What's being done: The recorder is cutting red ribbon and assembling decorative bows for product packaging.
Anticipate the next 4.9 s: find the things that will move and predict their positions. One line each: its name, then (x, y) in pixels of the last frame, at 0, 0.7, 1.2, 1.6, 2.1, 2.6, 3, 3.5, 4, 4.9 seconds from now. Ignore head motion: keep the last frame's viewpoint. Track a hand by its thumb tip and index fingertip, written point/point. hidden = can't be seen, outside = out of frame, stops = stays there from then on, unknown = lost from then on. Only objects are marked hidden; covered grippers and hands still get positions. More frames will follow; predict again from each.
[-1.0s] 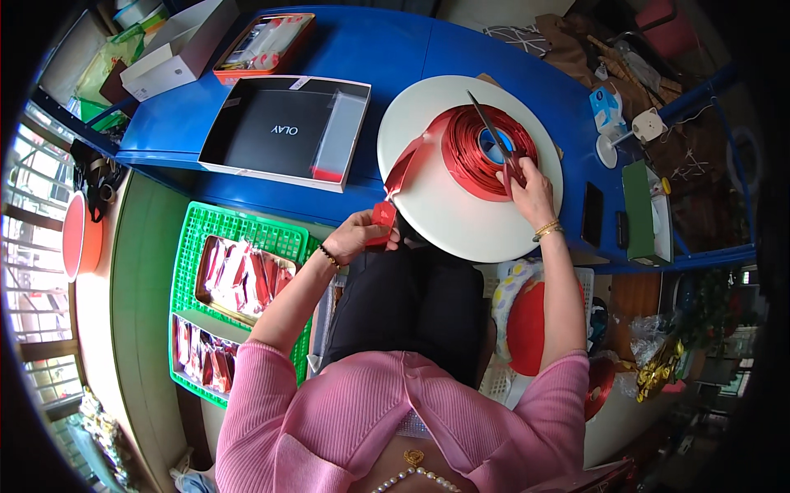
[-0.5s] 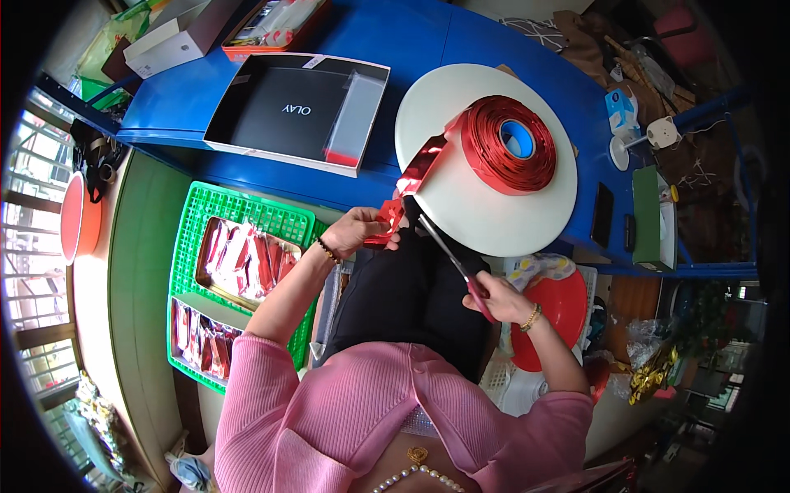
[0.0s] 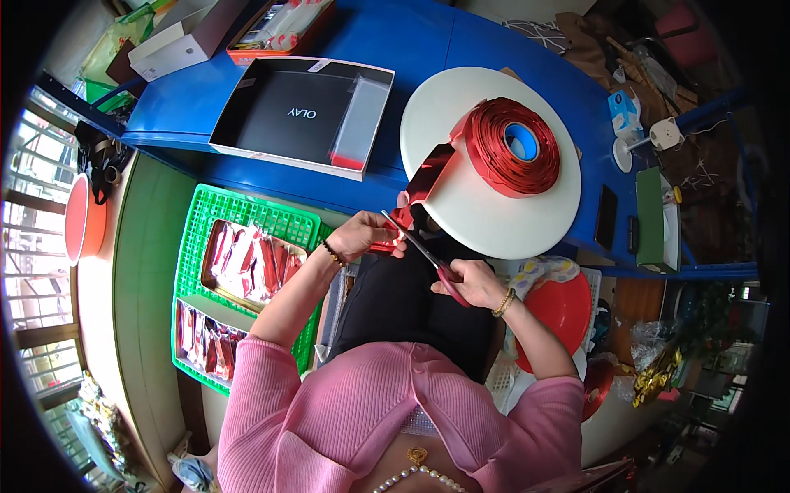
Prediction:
red-handled scissors: (431, 259) (522, 141) (527, 144) stops
red ribbon strip: (388, 239) (377, 211) (367, 176) (397, 212) (379, 164) (291, 148) (374, 183) (291, 147) (359, 166) (322, 145)
left hand: (397, 232)/(403, 234) (376, 197)/(385, 198) (361, 140)/(381, 132) (374, 202)/(394, 157) (405, 133)/(417, 173) (237, 10)/(276, 44) (398, 207)/(401, 176) (235, 46)/(275, 63) (385, 172)/(391, 161) (319, 125)/(352, 136)
right hand: (434, 289)/(460, 283) (526, 171)/(538, 161) (372, 231)/(384, 222) (408, 231)/(417, 224) (380, 248)/(411, 189) (355, 251)/(350, 241) (386, 188)/(381, 162) (363, 245)/(361, 231) (382, 207)/(375, 152) (365, 245)/(357, 198)

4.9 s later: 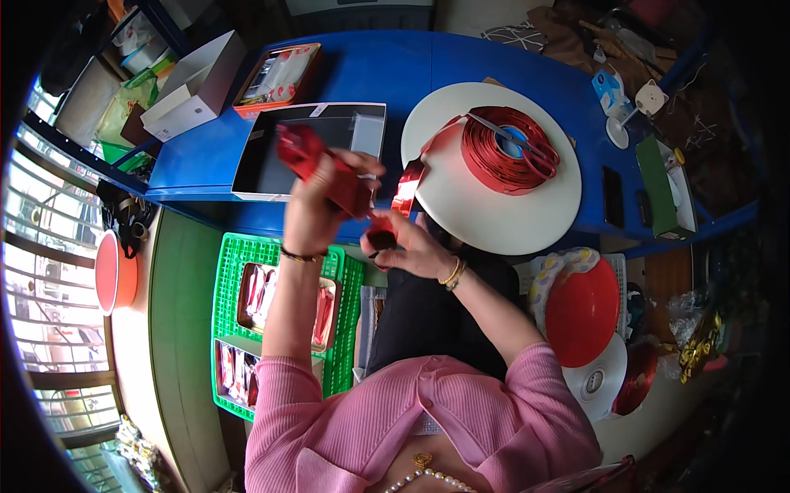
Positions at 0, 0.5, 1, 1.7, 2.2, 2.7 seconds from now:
red ribbon strip: (331, 175) (355, 190) (354, 207) (417, 274) (446, 327) (439, 336)
left hand: (324, 157)/(353, 163) (328, 181)/(364, 172) (340, 173)/(370, 183) (428, 270)/(430, 284) (456, 328)/(459, 340) (445, 323)/(452, 323)
right hand: (383, 258)/(371, 219) (401, 201)/(392, 195) (407, 270)/(406, 241) (455, 276)/(449, 244) (442, 305)/(441, 287) (445, 319)/(446, 294)

